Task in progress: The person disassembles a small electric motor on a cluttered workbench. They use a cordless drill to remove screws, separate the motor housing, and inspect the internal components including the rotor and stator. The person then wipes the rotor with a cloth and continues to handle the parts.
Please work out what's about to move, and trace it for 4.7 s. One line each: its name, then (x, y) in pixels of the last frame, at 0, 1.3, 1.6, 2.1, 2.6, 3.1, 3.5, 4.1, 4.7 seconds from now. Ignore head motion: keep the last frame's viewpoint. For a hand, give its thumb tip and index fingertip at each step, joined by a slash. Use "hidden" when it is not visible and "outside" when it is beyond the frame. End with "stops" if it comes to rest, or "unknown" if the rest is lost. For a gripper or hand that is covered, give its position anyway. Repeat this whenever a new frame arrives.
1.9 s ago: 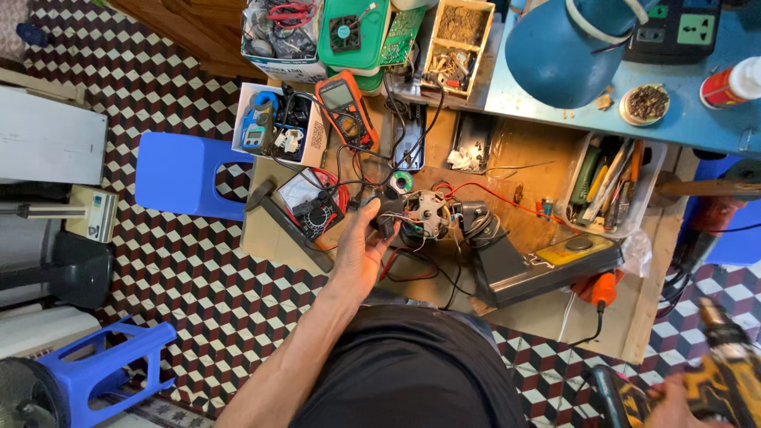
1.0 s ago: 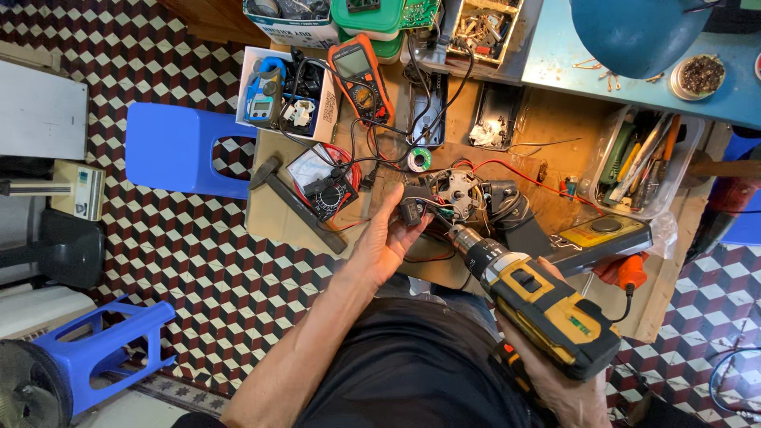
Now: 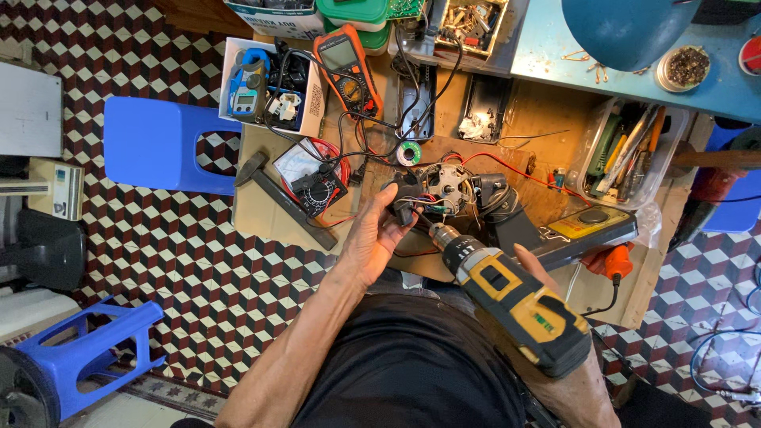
yellow and black cordless drill: (517, 303) (502, 302) (522, 325) (715, 391) (628, 277) (645, 282) stops
black plastic motor housing: (408, 194) (404, 192) (404, 192) (395, 193) (388, 185) (400, 201) (405, 196) (420, 164) (502, 138)
small round silver motor: hidden hidden hidden hidden hidden hidden (389, 202) (402, 170) (513, 145)
small black wired capacitor: (403, 210) (399, 210) (397, 210) (389, 213) (385, 203) (404, 218) (419, 221) (457, 226) (474, 213)
left hand: (389, 190)/(399, 190) (385, 182)/(397, 187) (383, 179)/(398, 188) (377, 183)/(391, 191) (370, 173)/(383, 182) (382, 195)/(396, 197) (395, 207)/(395, 199) (415, 176)/(389, 147) (511, 150)/(503, 111)
right hand: (492, 326)/(501, 272) (481, 327)/(487, 300) (499, 335)/(505, 314) (737, 381)/(730, 363) (629, 278)/(633, 281) (398, 236)/(413, 208) (416, 233)/(418, 218) (477, 226)/(455, 216) (495, 213)/(474, 218)

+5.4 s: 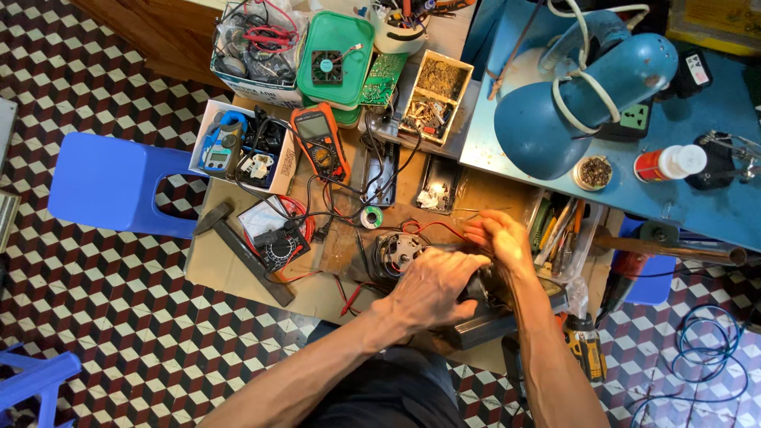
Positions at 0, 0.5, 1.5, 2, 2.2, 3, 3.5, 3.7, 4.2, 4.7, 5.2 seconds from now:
black plastic motor housing: (453, 247) (450, 273) (465, 279) (462, 274) (461, 272) (455, 267) (454, 267) (453, 267) (454, 269) (454, 271) (457, 277)
small round silver motor: (463, 249) (460, 270) (481, 281) (482, 277) (481, 275) (474, 271) (473, 272) (472, 271) (473, 273) (473, 275) (473, 280)
left hand: (473, 302)/(484, 258) (455, 297)/(447, 241) (469, 305)/(476, 254) (473, 302)/(476, 258) (470, 301)/(473, 256) (465, 296)/(466, 249) (464, 295)/(465, 249) (464, 297)/(464, 251) (465, 298)/(466, 254) (464, 301)/(468, 257) (471, 309)/(472, 257)
right hand: (486, 218)/(480, 212) (500, 252)/(482, 242) (495, 274)/(488, 262) (498, 272)/(489, 262) (498, 269)/(492, 256) (490, 274)/(489, 255) (487, 273)/(485, 257) (486, 275)/(485, 258) (487, 274)/(489, 257) (488, 279)/(489, 259) (487, 283)/(492, 268)

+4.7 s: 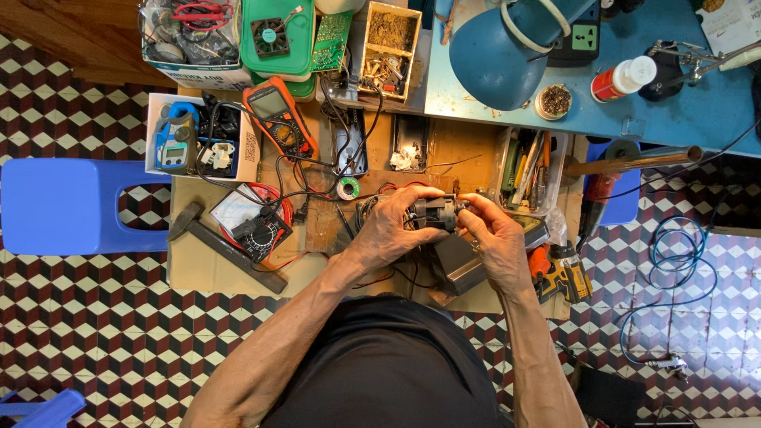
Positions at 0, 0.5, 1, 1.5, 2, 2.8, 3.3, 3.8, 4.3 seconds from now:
yellow and black cordless drill: (562, 277) (562, 277) (562, 277) (579, 286) (658, 296) (519, 244) (525, 234) stops
black plastic motor housing: (430, 214) (435, 218) (417, 195) (404, 179) (417, 178) stops
small round silver motor: (449, 214) (449, 218) (427, 196) (413, 178) (427, 179) stops
left hand: (444, 239)/(441, 196) (452, 244)/(444, 195) (434, 217)/(421, 179) (420, 200)/(411, 164) (421, 196)/(425, 159) (424, 193)/(425, 155) (426, 196)/(430, 161) (425, 195)/(427, 164) (426, 195)/(431, 158)
right hand: (464, 215)/(462, 198) (464, 218)/(466, 205) (585, 280)/(581, 286) (543, 286)/(555, 286) (591, 310)/(596, 298) (505, 267)/(519, 248) (508, 261)/(508, 257) (508, 256)/(508, 250) (510, 254)/(510, 243)

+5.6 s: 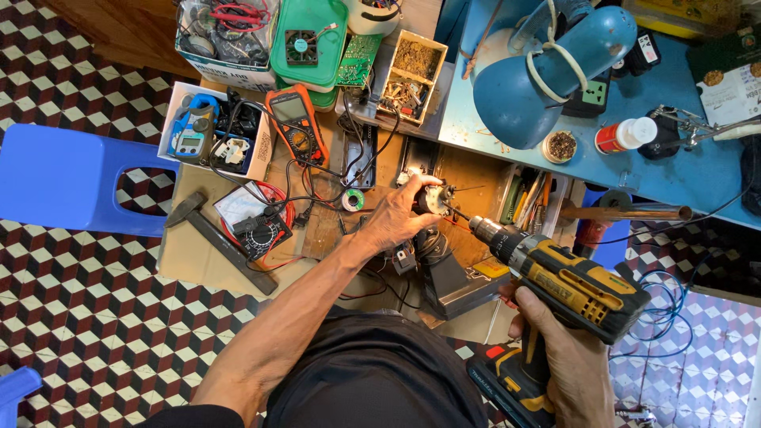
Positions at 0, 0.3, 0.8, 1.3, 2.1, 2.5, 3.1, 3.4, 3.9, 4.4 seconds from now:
yellow and black cordless drill: (565, 287) (559, 284) (558, 284) (572, 276) (580, 275) (570, 268) (601, 371) (564, 399) (524, 323) (545, 325)
black plastic motor housing: (424, 200) (421, 196) (420, 198) (424, 202) (424, 199) (414, 190) (404, 185) (398, 192) (397, 190) (418, 199)
small round silver motor: (436, 200) (433, 197) (432, 197) (435, 203) (433, 199) (425, 190) (411, 184) (406, 189) (405, 190) (425, 197)
left hand: (438, 219)/(436, 183) (436, 214)/(432, 178) (437, 216)/(433, 180) (438, 222)/(433, 187) (438, 218)/(431, 183) (435, 206)/(421, 175) (416, 194)/(398, 168) (414, 205)/(400, 177) (412, 207)/(402, 175) (433, 218)/(421, 186)
right hand: (522, 294)/(520, 280) (520, 293)/(519, 280) (521, 294)/(518, 280) (537, 283)/(533, 279) (543, 283)/(541, 277) (536, 272)/(532, 261) (575, 360)/(579, 345) (570, 385)/(555, 366) (517, 326)/(522, 332) (424, 191)/(431, 180)

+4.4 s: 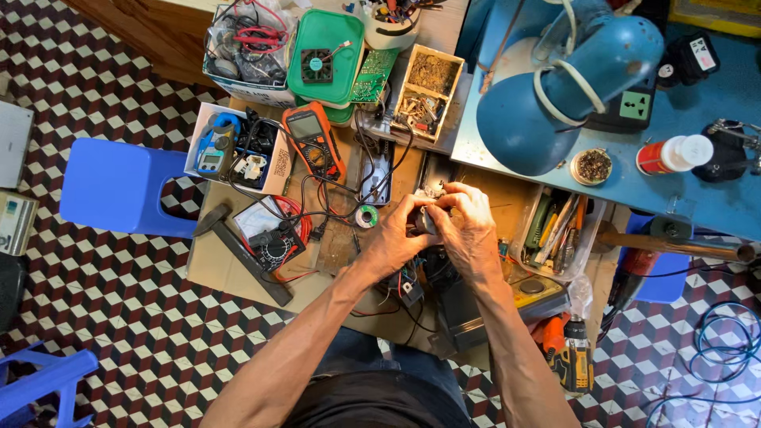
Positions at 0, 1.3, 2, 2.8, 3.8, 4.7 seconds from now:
black plastic motor housing: (426, 218) (409, 247) (400, 244) (442, 223) (441, 231) (489, 242)
small round silver motor: (433, 215) (363, 230) (368, 229) (426, 222) (420, 209) (398, 220)
left hand: (442, 238)/(430, 203) (375, 234)/(362, 228) (377, 237)/(365, 227) (429, 238)/(427, 207) (413, 225)/(416, 209) (382, 207)/(409, 220)
right hand: (430, 210)/(439, 198) (409, 249)/(404, 246) (409, 250)/(400, 240) (445, 233)/(446, 202) (449, 243)/(455, 216) (512, 239)/(488, 228)

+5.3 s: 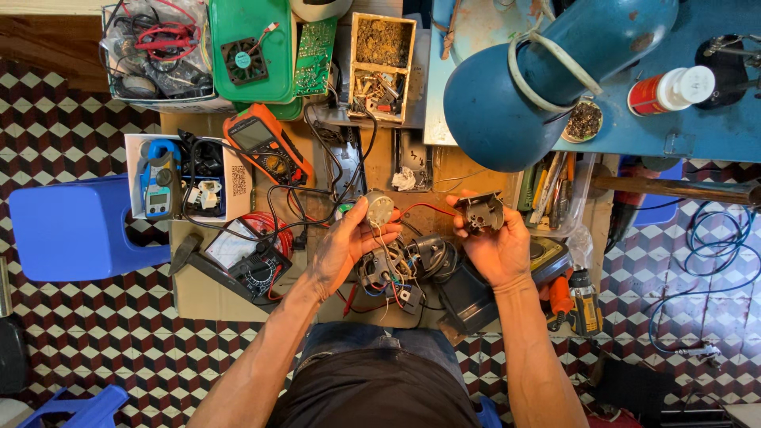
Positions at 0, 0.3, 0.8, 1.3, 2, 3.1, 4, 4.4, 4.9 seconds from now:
black plastic motor housing: (480, 213) (478, 214) (479, 216) (482, 223) (482, 223) (485, 211) (488, 218) (520, 209) (535, 224)
small round silver motor: (379, 210) (380, 210) (380, 211) (381, 211) (382, 211) (383, 212) (398, 212) (414, 218) (428, 225)
left hand: (358, 201)/(389, 205) (361, 203)/(389, 206) (360, 203)/(389, 208) (361, 204)/(390, 208) (363, 204)/(391, 211) (363, 204)/(391, 211) (395, 212)/(404, 214) (423, 231)/(411, 203) (442, 242)/(426, 205)
right hand: (501, 203)/(467, 191) (499, 206)/(470, 193) (498, 206)/(468, 194) (502, 211)/(470, 195) (503, 210)/(471, 195) (506, 206)/(479, 189) (517, 220)/(498, 199) (503, 234)/(576, 199) (515, 248)/(590, 215)

